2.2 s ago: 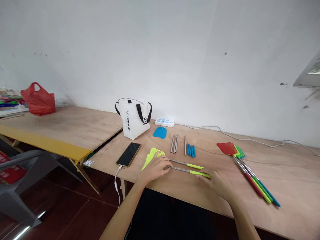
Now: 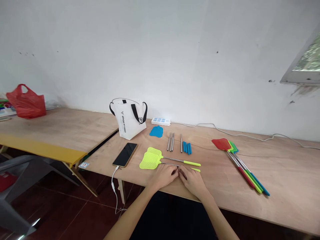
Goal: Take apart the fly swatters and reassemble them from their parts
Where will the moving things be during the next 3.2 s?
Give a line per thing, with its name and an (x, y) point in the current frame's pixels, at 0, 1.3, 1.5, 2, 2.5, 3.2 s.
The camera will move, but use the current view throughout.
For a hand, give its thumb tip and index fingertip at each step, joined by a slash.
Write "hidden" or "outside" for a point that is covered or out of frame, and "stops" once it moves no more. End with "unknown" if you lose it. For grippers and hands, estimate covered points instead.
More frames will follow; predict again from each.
right hand: (180, 172)/(179, 174) (180, 172)/(179, 174) (180, 172)/(180, 174) (181, 170)/(179, 166) stops

